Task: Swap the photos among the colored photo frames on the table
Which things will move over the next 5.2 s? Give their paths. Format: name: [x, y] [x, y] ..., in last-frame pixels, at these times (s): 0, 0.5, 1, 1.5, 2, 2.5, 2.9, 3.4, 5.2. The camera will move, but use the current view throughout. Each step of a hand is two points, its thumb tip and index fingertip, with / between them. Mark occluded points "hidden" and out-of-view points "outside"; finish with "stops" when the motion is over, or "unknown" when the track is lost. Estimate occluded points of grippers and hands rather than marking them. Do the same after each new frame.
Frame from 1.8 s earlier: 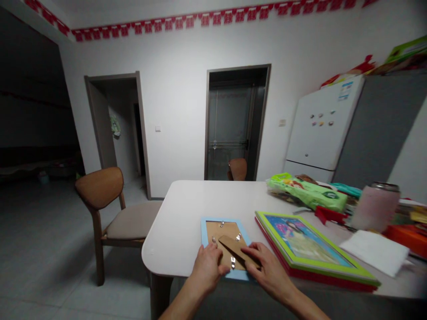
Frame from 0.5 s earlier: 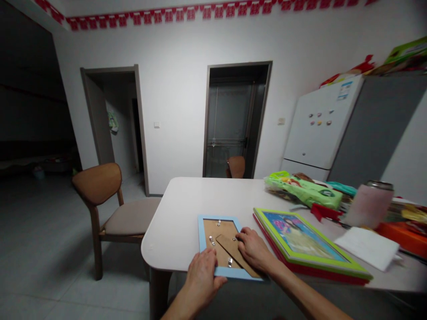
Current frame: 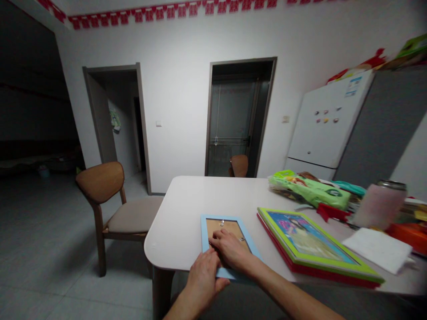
light blue photo frame: [228, 246] [229, 249] [227, 249] [228, 251] [232, 252] [228, 248] [229, 248] [238, 238] [230, 201]
brown backing board with stand: [228, 244] [228, 247] [226, 248] [226, 251] [230, 250] [228, 246] [230, 246] [239, 236] hidden
lime green photo frame: [308, 240] [308, 240] [308, 240] [308, 240] [308, 240] [308, 240] [308, 240] [308, 240] [229, 219]
red photo frames: [310, 272] [310, 272] [310, 272] [310, 272] [310, 272] [310, 272] [310, 272] [310, 272] [230, 224]
left hand: [228, 284]/[224, 260] [227, 289]/[222, 262] [228, 290]/[223, 260] [229, 293]/[223, 261] [227, 292]/[223, 263] [226, 288]/[222, 260] [226, 285]/[224, 262] [243, 271]/[244, 254] [215, 222]/[217, 210]
right hand: [214, 250]/[213, 249] [227, 226]/[223, 229] [220, 226]/[216, 229] [220, 223]/[220, 224] [228, 230]/[227, 233] [232, 269]/[228, 272] [240, 273]/[232, 278] [269, 261]/[260, 256] [248, 205]/[247, 206]

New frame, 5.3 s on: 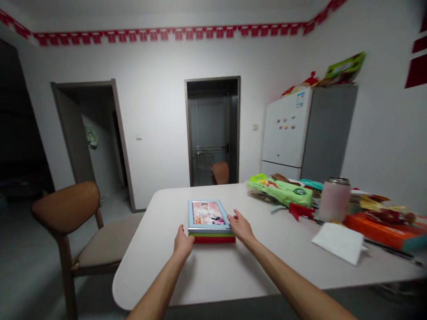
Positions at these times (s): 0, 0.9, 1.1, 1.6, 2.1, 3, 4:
light blue photo frame: [208, 215] [208, 222] [205, 217] [211, 228] [237, 298] [229, 296] [224, 294]
brown backing board with stand: hidden hidden hidden hidden [235, 300] [227, 294] [222, 291]
pink couple photo with cream paper back: [207, 213] [207, 220] [203, 216] [211, 226] hidden hidden hidden
lime green photo frame: [211, 235] [207, 223] stops
red photo frames: [213, 240] [203, 267] stops
right hand: [227, 214]/[229, 209] [224, 194]/[222, 221] [207, 210]/[210, 227] [214, 251]/[211, 239] [262, 270]/[242, 265] [245, 278]/[236, 266] [209, 275]/[206, 274]

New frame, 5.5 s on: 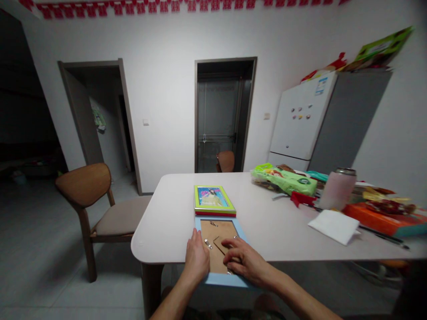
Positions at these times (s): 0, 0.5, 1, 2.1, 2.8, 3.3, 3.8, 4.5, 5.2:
light blue photo frame: [223, 249] [223, 251] [229, 265] [231, 247] [237, 251] [235, 253] [235, 251] [236, 253] [231, 250]
brown backing board with stand: [222, 247] [220, 248] [208, 241] [165, 243] stops
pink couple photo with cream paper back: hidden hidden [229, 221] [226, 241] [198, 244] [200, 246] [208, 227] [238, 247] [228, 248]
left hand: [202, 248]/[199, 231] [202, 247]/[199, 231] [197, 233]/[199, 229] [244, 274]/[236, 241] [185, 256]/[181, 243] [200, 278]/[200, 251] [200, 236]/[203, 227] [223, 283]/[216, 251] [180, 281]/[182, 246]
right hand: [231, 266]/[225, 266] [230, 261]/[222, 246] [217, 244]/[213, 236] [245, 233]/[246, 220] [252, 238]/[249, 233] [247, 239]/[246, 236] [224, 233]/[219, 230] [248, 235]/[240, 225] [219, 238]/[217, 231]

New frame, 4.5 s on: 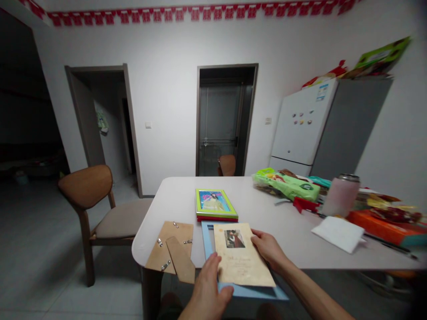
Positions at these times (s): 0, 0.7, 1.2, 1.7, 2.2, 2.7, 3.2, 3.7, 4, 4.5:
light blue photo frame: [239, 259] [234, 256] [234, 256] [233, 256] [233, 256] [234, 256] [232, 256] [232, 256] [232, 256] [228, 255]
brown backing board with stand: [173, 249] [172, 246] [177, 245] [232, 256] [232, 254] [234, 254] [232, 253] [229, 253] [228, 253] [225, 253]
pink couple photo with cream paper back: [240, 253] [231, 254] [234, 254] hidden hidden hidden hidden hidden hidden hidden
left hand: [226, 290]/[218, 257] [182, 287]/[184, 250] [173, 272]/[173, 250] [230, 289]/[227, 262] [230, 288]/[228, 267] [233, 303]/[225, 268] [233, 303]/[225, 267] [234, 304]/[227, 270] [233, 304]/[226, 269] [233, 305]/[224, 267]
right hand: [251, 240]/[242, 230] [221, 243]/[220, 236] [192, 268]/[184, 247] [257, 275]/[244, 262] [253, 273]/[242, 261] [251, 249]/[244, 247] [239, 254]/[229, 247] [223, 260]/[213, 261] [223, 245]/[216, 244] [222, 227]/[223, 229]

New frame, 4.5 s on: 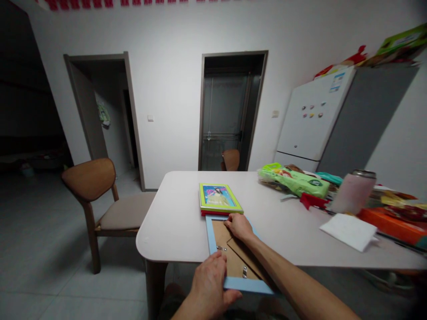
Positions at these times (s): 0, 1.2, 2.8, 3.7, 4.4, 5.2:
light blue photo frame: [235, 252] [239, 252] [293, 228] stops
lime green photo frame: [220, 197] [220, 197] [220, 197] [220, 207] [238, 259] [230, 252]
brown backing board with stand: hidden hidden hidden hidden [237, 257] [228, 249]
photo of woman in yellow dress: [219, 196] [219, 196] [219, 196] [221, 207] hidden hidden
left hand: [239, 301]/[229, 262] [237, 298]/[229, 264] [283, 257]/[281, 245] [212, 213]/[213, 209] [261, 300]/[266, 274] [225, 274]/[222, 249]
right hand: [227, 222]/[228, 224] [258, 278]/[243, 276] [316, 230]/[309, 227] [222, 226]/[220, 220] [259, 238]/[242, 236] [246, 245]/[239, 236]

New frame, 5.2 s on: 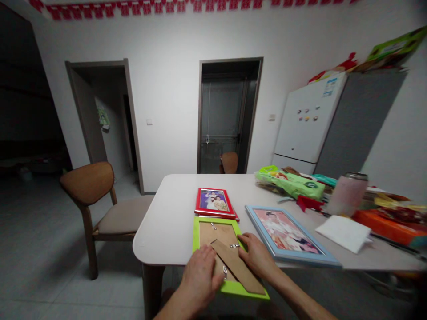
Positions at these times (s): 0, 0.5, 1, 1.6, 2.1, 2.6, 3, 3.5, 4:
brown backing board with stand: [224, 252] [223, 250] [221, 250] [222, 251] [221, 250] [220, 251] [221, 250] [200, 237] [172, 245]
photo of woman in yellow dress: hidden hidden hidden hidden hidden hidden hidden [225, 228] [225, 252]
left hand: [220, 276]/[217, 251] [203, 261]/[197, 239] [201, 259]/[197, 238] [201, 260]/[196, 239] [201, 260]/[197, 238] [201, 260]/[197, 239] [202, 259]/[196, 238] [186, 234]/[187, 236] [158, 241]/[157, 234]
right hand: [241, 247]/[235, 238] [237, 240]/[233, 239] [203, 247]/[205, 253] [210, 231]/[211, 239] [212, 227]/[209, 225] [226, 272]/[221, 273] [230, 258]/[221, 244] [209, 244]/[205, 231] [243, 247]/[242, 234]

